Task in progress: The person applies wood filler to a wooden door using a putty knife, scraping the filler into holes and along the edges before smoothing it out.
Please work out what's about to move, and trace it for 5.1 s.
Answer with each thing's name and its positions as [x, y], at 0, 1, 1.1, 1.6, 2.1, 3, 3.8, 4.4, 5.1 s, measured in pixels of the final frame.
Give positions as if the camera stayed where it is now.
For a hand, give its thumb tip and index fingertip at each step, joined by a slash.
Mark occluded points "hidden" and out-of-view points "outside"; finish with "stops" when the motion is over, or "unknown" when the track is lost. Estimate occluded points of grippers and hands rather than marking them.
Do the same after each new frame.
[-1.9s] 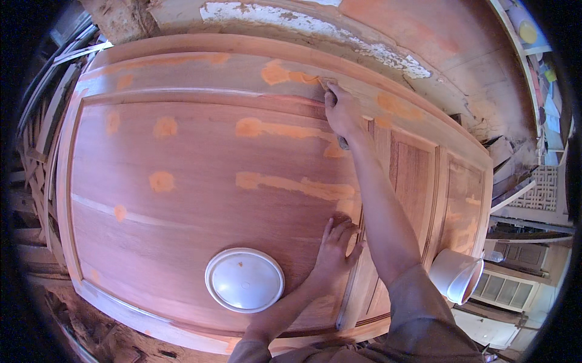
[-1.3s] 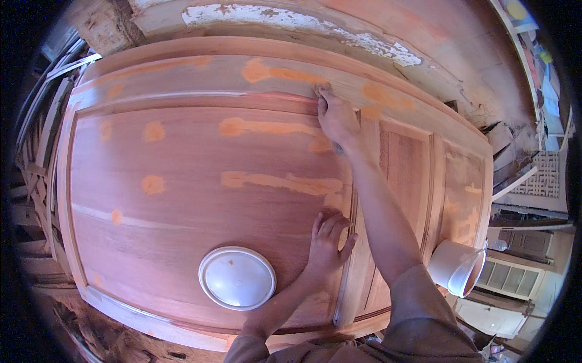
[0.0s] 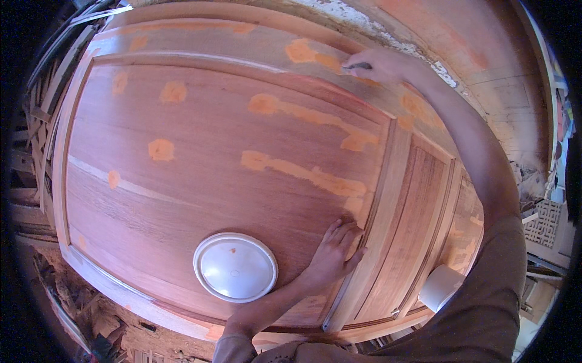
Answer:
putty knife: [358, 66] [392, 107] [395, 105] [399, 115] [407, 125] [408, 96] [412, 286] [406, 346] [416, 354]
left hand: [366, 250]/[362, 231] [367, 245]/[363, 230] [367, 245]/[363, 230] [369, 245]/[365, 230] [369, 246]/[364, 230] [361, 252]/[358, 233] [352, 239]/[353, 230] [366, 294]/[365, 284] [404, 318]/[402, 312]
right hand: [355, 73]/[346, 66] [386, 99]/[384, 88] [389, 99]/[386, 89] [395, 108]/[395, 97] [403, 117]/[402, 109] [404, 101]/[397, 95] [433, 272]/[420, 273] [417, 341]/[407, 343] [423, 352]/[417, 355]

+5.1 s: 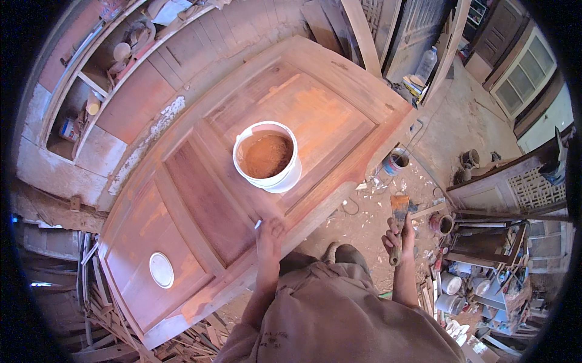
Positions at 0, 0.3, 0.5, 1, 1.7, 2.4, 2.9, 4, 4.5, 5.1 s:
putty knife: [398, 225] [397, 219] [388, 212] [424, 131] [434, 108] [418, 113] [395, 152] [342, 184] [345, 196] [342, 187]
left hand: [265, 221]/[272, 217] [270, 185]/[278, 184] [269, 190]/[274, 188] [252, 210]/[256, 205] [290, 267]/[293, 275] [278, 284]/[287, 285] [239, 311]/[246, 305] [229, 293]/[245, 301] [230, 296]/[244, 304] [228, 286]/[242, 297]
right hand: [411, 212]/[398, 225] [409, 208]/[396, 215] [401, 201]/[386, 212] [432, 124]/[418, 125] [438, 101]/[428, 104] [418, 103]/[413, 110] [396, 143]/[392, 153] [343, 190]/[336, 175] [348, 202]/[341, 189] [341, 191]/[336, 181]

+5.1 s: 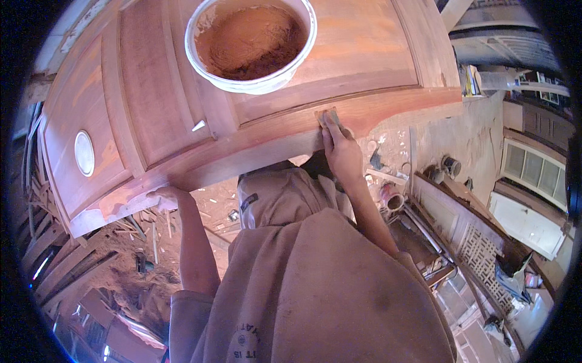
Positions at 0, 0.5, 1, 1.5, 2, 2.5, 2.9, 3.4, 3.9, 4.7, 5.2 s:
putty knife: [331, 127] [344, 127] [363, 117] [371, 116] [386, 112] [325, 124] [364, 110] [425, 122] [396, 116] [409, 118] [415, 107]
left hand: [146, 190]/[161, 201] [167, 195]/[151, 196] [154, 188]/[163, 202] [147, 200]/[162, 207] [153, 187]/[163, 201] [150, 197]/[165, 202] [149, 197]/[163, 207] [150, 200]/[165, 206] [144, 200]/[161, 206] stops
right hand: [327, 131]/[328, 114] [341, 132]/[343, 116] [360, 122]/[361, 110] [368, 118]/[370, 106] [386, 115]/[387, 102] [329, 139]/[322, 128] [365, 121]/[357, 107] [420, 120]/[418, 107] [396, 121]/[398, 108] [411, 119]/[413, 105] [413, 111]/[415, 98]

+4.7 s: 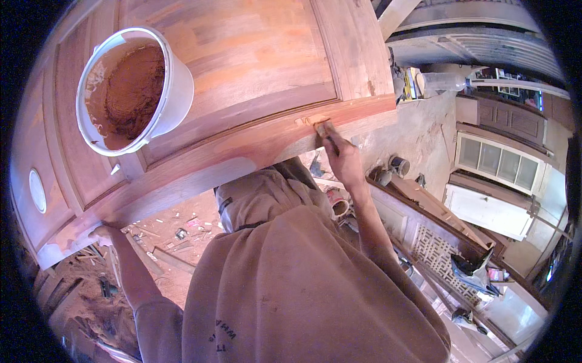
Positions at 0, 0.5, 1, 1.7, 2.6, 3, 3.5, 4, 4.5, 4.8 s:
putty knife: [326, 136] [335, 122] [345, 119] [358, 122] [374, 112] [370, 118] [376, 118] [379, 119] [391, 121] [395, 118]
right hand: [329, 138]/[332, 121] [332, 127]/[335, 112] [343, 125]/[347, 113] [357, 126]/[361, 116] [375, 117]/[369, 107] [370, 122]/[371, 108] [376, 121]/[377, 108] [375, 119]/[379, 107] [390, 119]/[392, 110] [394, 115]/[395, 106]

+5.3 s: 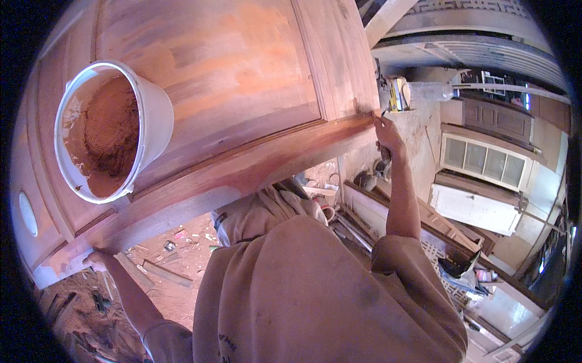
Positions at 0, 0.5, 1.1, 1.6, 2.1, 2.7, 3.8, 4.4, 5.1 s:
putty knife: [381, 132] [367, 141] [339, 170] [377, 132] [384, 132] [368, 138] [357, 144] [374, 134] [330, 180]
left hand: [81, 259]/[95, 259] [81, 251]/[93, 262] [82, 257]/[95, 259] [178, 220]/[182, 218] [193, 222]/[195, 217] [212, 223]/[216, 220] [215, 217]/[219, 213] [209, 220]/[215, 213] [178, 220]/[178, 217]
right hand: [377, 117]/[375, 118] [356, 124]/[356, 129] [344, 161]/[350, 151] [376, 133]/[381, 121] [384, 136]/[382, 123] [369, 143]/[367, 127] [358, 148]/[358, 132] [379, 138]/[375, 132] [331, 186]/[332, 170]

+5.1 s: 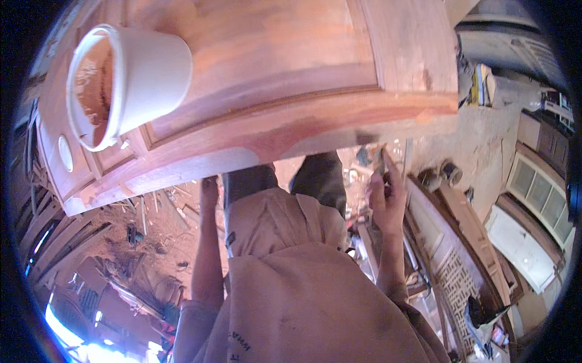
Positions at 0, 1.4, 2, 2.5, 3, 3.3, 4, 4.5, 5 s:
putty knife: [378, 168] [283, 177] [291, 168] [278, 168] [273, 151] [294, 161] [283, 148] [259, 149] [359, 143]
left hand: [211, 178]/[212, 174] [198, 170]/[204, 168] [203, 174]/[208, 173] [197, 171]/[204, 168] [201, 179]/[208, 178] [193, 173]/[200, 171] [203, 181]/[210, 179] [198, 174]/[205, 172] [204, 186]/[211, 185]
right hand: [377, 177]/[384, 156] [288, 189]/[284, 164] [298, 181]/[291, 157] [284, 183]/[280, 162] [279, 163]/[276, 138] [296, 171]/[294, 147] [283, 160]/[283, 136] [264, 159]/[262, 144] [351, 149]/[352, 141]

